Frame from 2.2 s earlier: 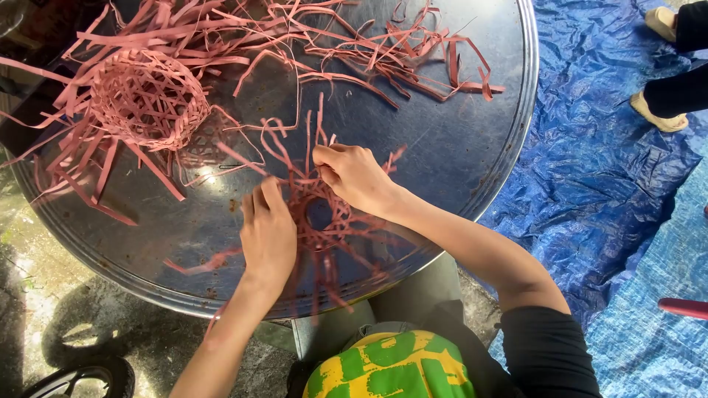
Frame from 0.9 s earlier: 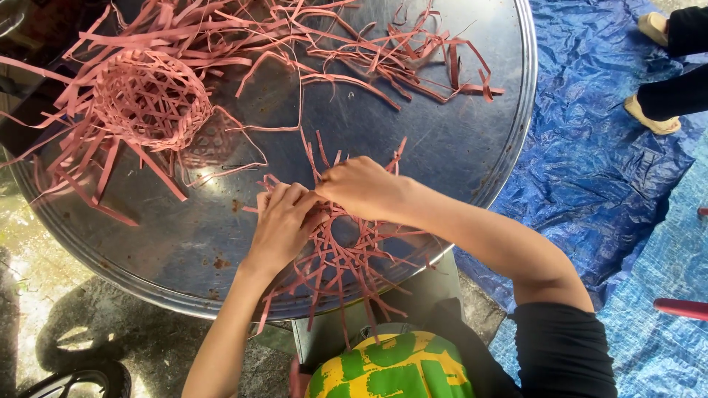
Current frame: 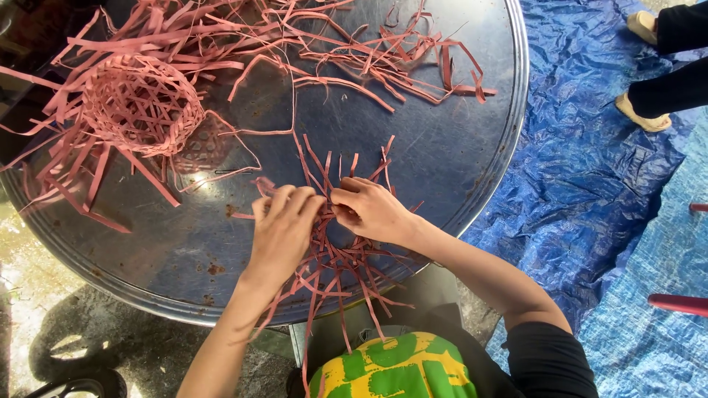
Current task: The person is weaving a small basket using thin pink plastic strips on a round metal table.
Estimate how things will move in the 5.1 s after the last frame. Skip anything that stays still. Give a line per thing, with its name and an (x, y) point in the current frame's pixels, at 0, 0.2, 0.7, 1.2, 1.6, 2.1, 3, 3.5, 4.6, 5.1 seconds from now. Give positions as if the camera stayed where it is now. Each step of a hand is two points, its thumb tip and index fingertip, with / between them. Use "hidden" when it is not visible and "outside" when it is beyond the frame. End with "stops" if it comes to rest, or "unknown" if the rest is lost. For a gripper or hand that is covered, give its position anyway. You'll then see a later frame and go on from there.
left hand: (312, 216)/(322, 209) (306, 222)/(322, 213) (310, 206)/(317, 205) (325, 204)/(325, 199) (327, 213)/(322, 208) (331, 212)/(329, 209) (328, 218)/(326, 219) (325, 217)/(326, 215) (316, 221)/(299, 215) (322, 215)/(320, 216)
right hand: (341, 207)/(340, 213) (335, 196)/(331, 200) (324, 197)/(323, 196) (346, 177)/(347, 170) (329, 201)/(332, 197) (353, 199)/(347, 198) (359, 210)/(356, 207) (336, 216)/(326, 180) (325, 213)/(332, 212) (324, 214)/(332, 213)

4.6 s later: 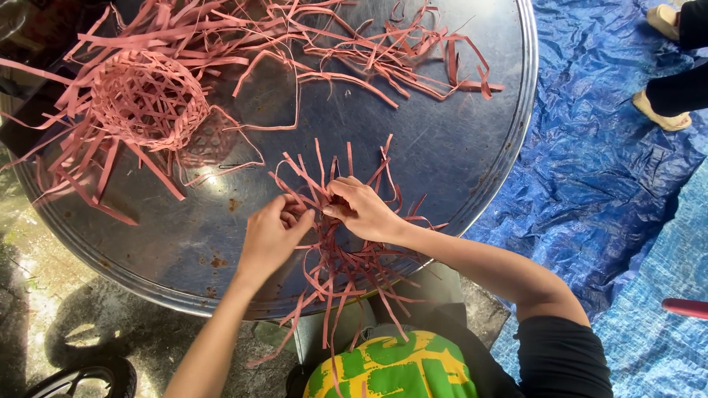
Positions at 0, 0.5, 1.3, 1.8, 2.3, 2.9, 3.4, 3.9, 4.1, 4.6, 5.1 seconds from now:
left hand: (316, 216)/(300, 210) (323, 210)/(320, 211) (326, 229)/(329, 228) (319, 209)/(309, 209) (333, 213)/(329, 212) (329, 226)/(334, 213) (330, 197)/(331, 205) (335, 205)/(330, 204) (323, 206)/(323, 198) (333, 202)/(341, 202) (330, 203)/(329, 198)
right hand: (325, 208)/(332, 208) (324, 209)/(333, 209) (332, 210)/(330, 206) (332, 207)/(332, 203) (337, 200)/(334, 203) (335, 195)/(340, 195) (333, 202)/(336, 204) (331, 203)/(337, 207) (335, 200)/(332, 197) (341, 204)/(335, 193) (352, 198)/(344, 191)

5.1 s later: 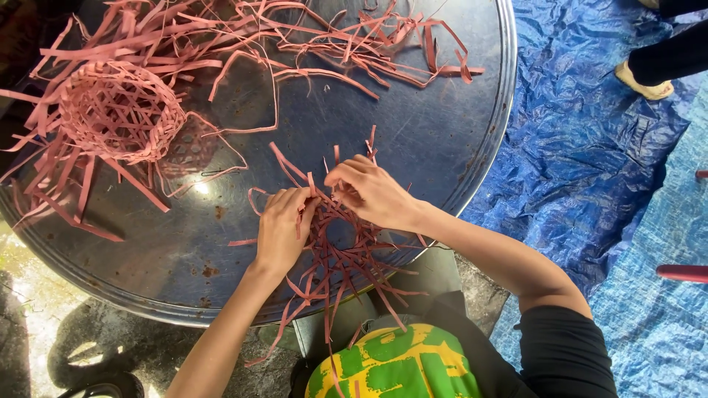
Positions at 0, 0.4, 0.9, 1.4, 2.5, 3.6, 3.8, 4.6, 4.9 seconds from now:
partly woven pink basket: (340, 233) (341, 232) (342, 232) (347, 218) (340, 225) (341, 230) stops
left hand: (317, 200)/(315, 195) (317, 196)/(314, 197) (315, 204)/(304, 184) (224, 201)/(206, 195) (313, 201)/(321, 203) (323, 197)/(322, 199) (322, 201)/(325, 200) (327, 207)/(327, 207) (325, 209)/(328, 210)
right hand: (338, 193)/(329, 187) (342, 197)/(343, 196) (348, 198)/(346, 201) (345, 182)/(334, 185) (318, 181)/(314, 173) (349, 216)/(351, 217) (344, 194)/(334, 192) (345, 198)/(344, 200) (339, 202)/(339, 196)

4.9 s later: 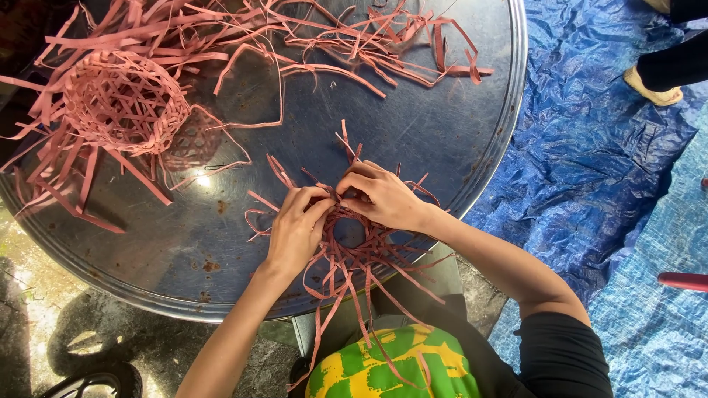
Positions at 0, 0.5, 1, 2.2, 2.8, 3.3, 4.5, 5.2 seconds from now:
left hand: (329, 208)/(332, 208) (330, 207)/(332, 204) (325, 212)/(329, 207) (329, 203)/(331, 198) (329, 211)/(331, 195) (327, 212)/(333, 209) (314, 215)/(322, 208) (322, 212)/(327, 209)

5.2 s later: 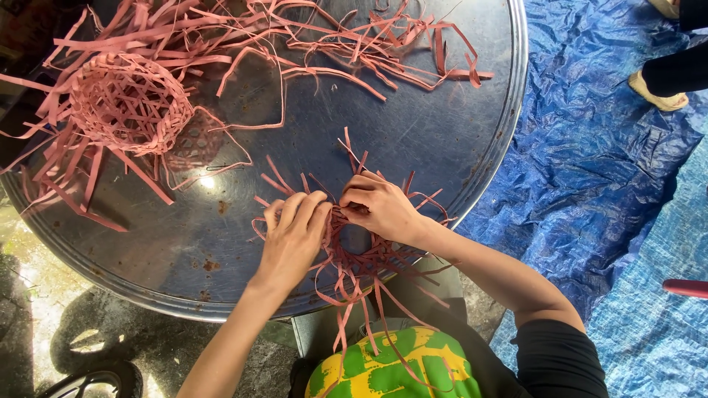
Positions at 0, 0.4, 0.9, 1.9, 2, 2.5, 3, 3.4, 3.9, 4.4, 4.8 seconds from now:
left hand: (321, 213)/(326, 210) (333, 215)/(334, 213) (330, 216)/(337, 215) (344, 243)/(341, 212) (344, 241)/(342, 212) (344, 241)/(344, 214) (345, 239)/(348, 215) (344, 240)/(350, 217) (340, 244)/(331, 205) (315, 218)/(317, 204) (327, 205)/(321, 209)
right hand: (345, 208)/(347, 209) (347, 210)/(345, 210) (357, 206)/(360, 212) (355, 210)/(362, 213) (357, 210)/(364, 215) (361, 208)/(369, 215) (364, 208)/(370, 215) (354, 218)/(351, 207) (347, 225)/(343, 206) (346, 219)/(339, 216) (347, 219)/(341, 216)

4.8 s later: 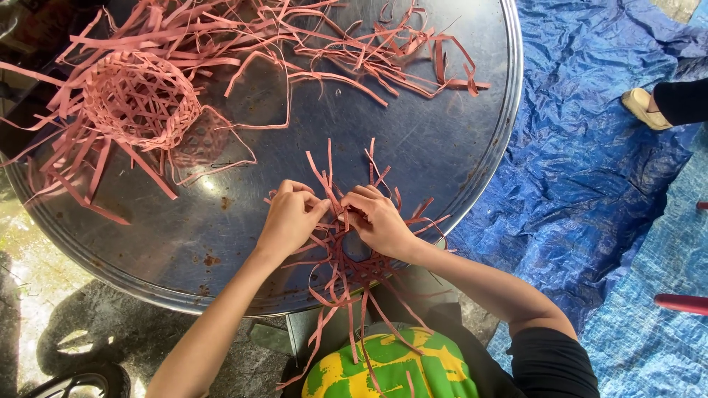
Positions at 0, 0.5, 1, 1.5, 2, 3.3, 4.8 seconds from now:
left hand: (329, 203)/(323, 207) (327, 210)/(318, 213) (331, 219)/(335, 215) (336, 214)/(328, 214) (339, 223)/(333, 216) (329, 238)/(331, 223) (339, 217)/(343, 212)

